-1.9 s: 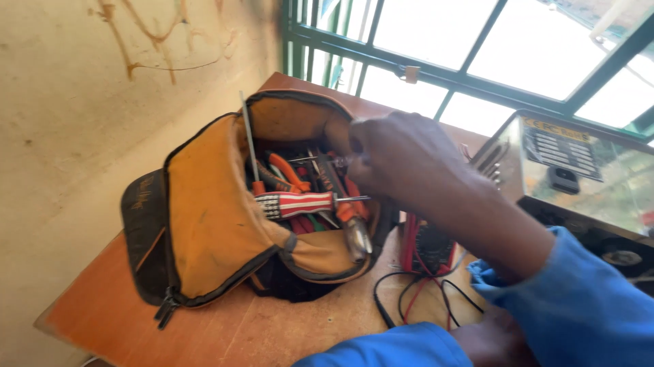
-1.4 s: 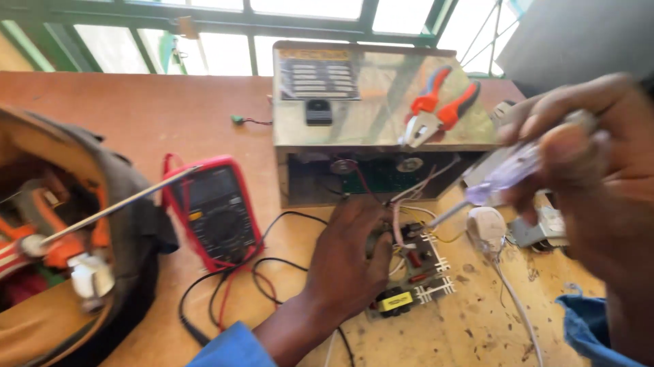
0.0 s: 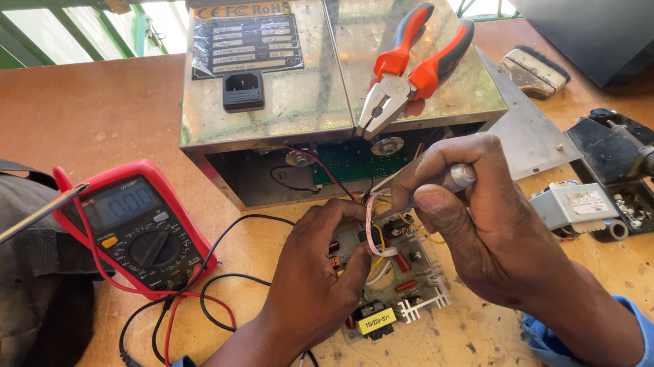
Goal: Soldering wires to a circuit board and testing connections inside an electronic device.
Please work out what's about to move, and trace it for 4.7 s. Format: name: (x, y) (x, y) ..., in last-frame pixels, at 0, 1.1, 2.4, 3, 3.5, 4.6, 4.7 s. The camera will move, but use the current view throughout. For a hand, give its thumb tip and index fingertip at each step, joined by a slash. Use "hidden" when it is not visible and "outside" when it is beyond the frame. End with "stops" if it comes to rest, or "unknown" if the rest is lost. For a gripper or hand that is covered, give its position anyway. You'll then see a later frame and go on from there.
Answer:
clear-handled tester screwdriver: (434, 187) (414, 173) (417, 190) (400, 192) (393, 191) (426, 230) (442, 210)
left hand: (365, 249)/(368, 223) (361, 253)/(360, 231) (363, 254)/(356, 237) (356, 253)/(356, 238) (356, 258)/(361, 238) (362, 254)/(371, 223) (360, 257)/(369, 227)
right hand: (429, 196)/(424, 174) (385, 180)/(400, 176) (474, 150)/(397, 207) (421, 157)/(392, 213) (426, 158)/(377, 213) (385, 264)/(402, 267) (387, 238)/(401, 256)

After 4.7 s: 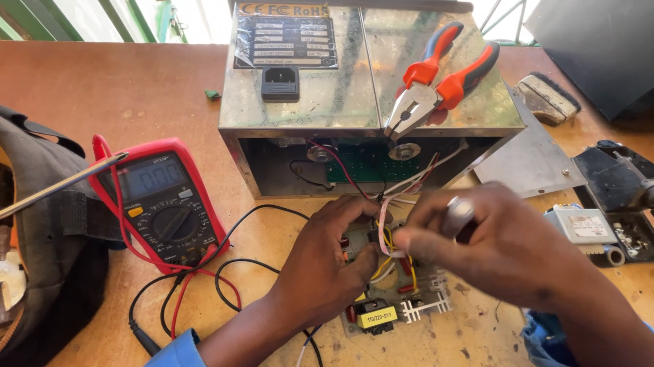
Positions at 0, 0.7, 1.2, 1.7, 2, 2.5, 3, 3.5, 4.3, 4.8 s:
clear-handled tester screwdriver: (456, 216) (464, 185) (452, 191) (446, 197) (448, 199) (480, 195) (446, 185) (424, 213) (439, 221) (430, 225)
yellow wires: (393, 245) (393, 245) (393, 245) (393, 245) (393, 245) (393, 245) (380, 261) (380, 251) (363, 221) (363, 268)
left hand: (374, 252)/(385, 225) (394, 241)/(390, 220) (396, 243)/(392, 220) (399, 242)/(391, 224) (399, 243)/(390, 223) (357, 220)/(369, 206) (390, 247)/(395, 231) (378, 239)/(367, 247) (357, 228)/(360, 221) (329, 271)/(326, 273)
right hand: (400, 237)/(411, 256) (511, 141)/(424, 188) (512, 153)/(416, 191) (498, 169)/(411, 207) (500, 174)/(415, 208) (508, 165)/(448, 201) (415, 186)/(467, 215) (386, 212)/(397, 223) (393, 245)/(403, 235) (392, 255)/(399, 215)

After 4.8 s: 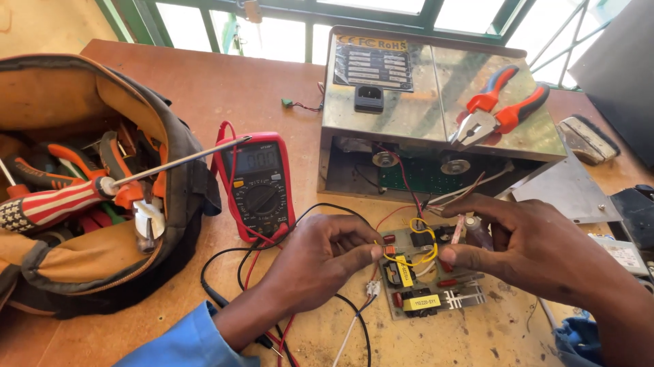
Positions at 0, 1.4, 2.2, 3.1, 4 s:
clear-handled tester screwdriver: (476, 230) (483, 269) stops
red and grey combination pliers: (488, 117) (488, 115) (528, 300) (494, 312) (486, 310)
yellow wires: (411, 261) (425, 251) hidden (415, 234) (409, 232)
left hand: (388, 253)/(383, 256) (426, 240)/(421, 228) (453, 279)/(468, 275) (451, 292)/(444, 276) (442, 291)/(440, 277)
right hand: (440, 251)/(446, 220) (508, 138)/(501, 109) (517, 325)/(494, 329) (480, 334)/(471, 332) (474, 329)/(474, 338)

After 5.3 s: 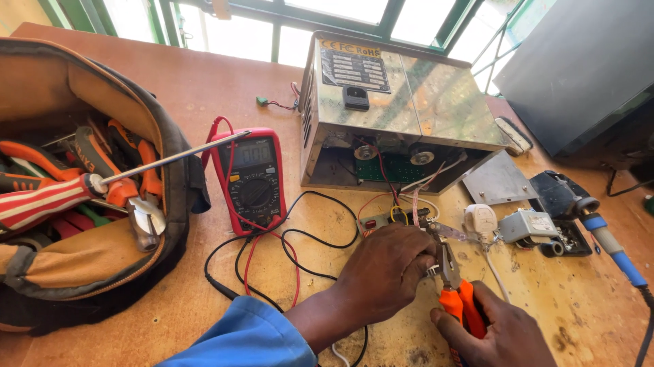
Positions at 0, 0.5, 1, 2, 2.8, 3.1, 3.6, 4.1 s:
red and grey combination pliers: (454, 290) (472, 259) (469, 269) (464, 263) (469, 279) (472, 278) (478, 277) hidden
left hand: (428, 257)/(428, 261) (432, 251)/(428, 255) (438, 254)/(433, 256) (428, 249)/(434, 252) (414, 263)/(422, 254) stops
right hand: (434, 310)/(455, 313) (477, 280)/(487, 304) (459, 284)/(453, 266) (456, 273)/(458, 263) (441, 238)/(456, 276) (442, 241)/(469, 277) (443, 241)/(471, 272) (554, 226)/(578, 240)

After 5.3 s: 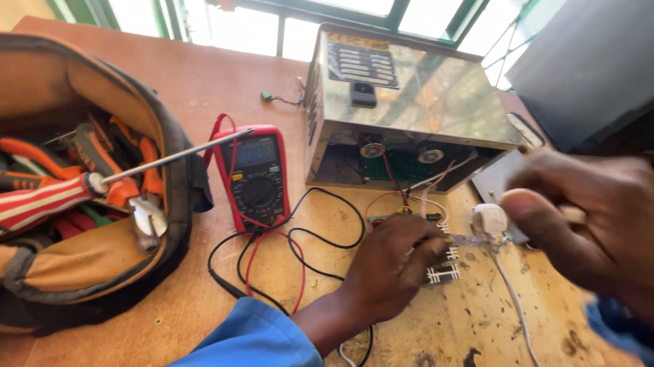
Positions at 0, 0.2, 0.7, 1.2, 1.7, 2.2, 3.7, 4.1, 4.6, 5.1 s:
white cable with terminal connector: hidden hidden hidden (386, 260) (386, 260) (386, 260) hidden hidden hidden (367, 265)
yellow wires: (406, 211) (420, 247) (419, 239) (419, 238) (418, 235) (419, 217) (416, 233) (419, 227) (422, 210) (410, 220)
left hand: (439, 240)/(439, 248) (421, 224)/(425, 227) (418, 212)/(422, 218) (427, 200)/(424, 217) (441, 211)/(443, 209) (424, 197)/(417, 210) (430, 208)/(431, 211) (434, 212)/(433, 213) (435, 207)/(425, 201) (368, 274)/(352, 265)
right hand: (511, 199)/(504, 202) (455, 119)/(459, 134) (442, 136)/(439, 139) (437, 206)/(436, 199) (437, 202)/(438, 228) (447, 200)/(437, 195) (429, 213)/(433, 232) (433, 207)/(440, 237) (453, 181)/(441, 213) (443, 198)/(417, 205)

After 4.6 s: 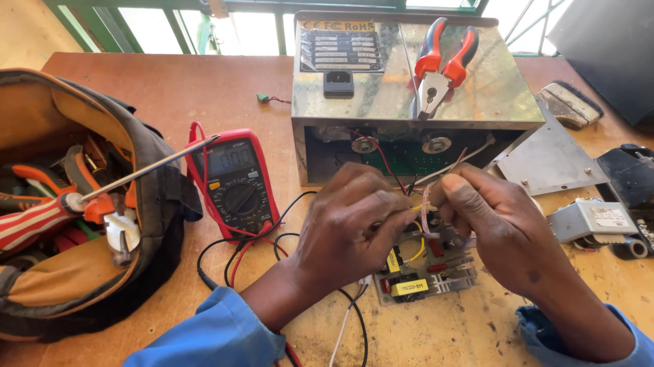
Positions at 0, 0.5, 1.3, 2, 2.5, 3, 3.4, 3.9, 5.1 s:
clear-handled tester screwdriver: (481, 243) (481, 243) (481, 243) (481, 243) (481, 243) (481, 243) (490, 229) (507, 202) (444, 252)
circuit board with yellow transformers: (424, 263) (424, 263) (405, 254) (406, 256) (403, 256) (415, 265) stops
white cable with terminal connector: hidden (365, 274) (349, 248) (336, 209) (360, 223) (356, 229) (356, 228) (373, 230) (365, 227)
yellow wires: (418, 212) (405, 223) stops
left hand: (418, 211)/(408, 204) (362, 286)/(346, 275) (347, 262)/(336, 249) (348, 216)/(331, 214) (372, 234)/(361, 222) (361, 243)/(353, 229) (355, 241)/(356, 229) (376, 241)/(377, 219) (370, 235)/(367, 221)
right hand: (452, 176)/(442, 215) (439, 197)/(413, 207) (370, 279)/(400, 248) (391, 276)/(415, 268) (379, 272)/(397, 242) (501, 184)/(499, 205) (487, 225)/(486, 221) (507, 212)/(527, 196) (424, 252)/(460, 233)

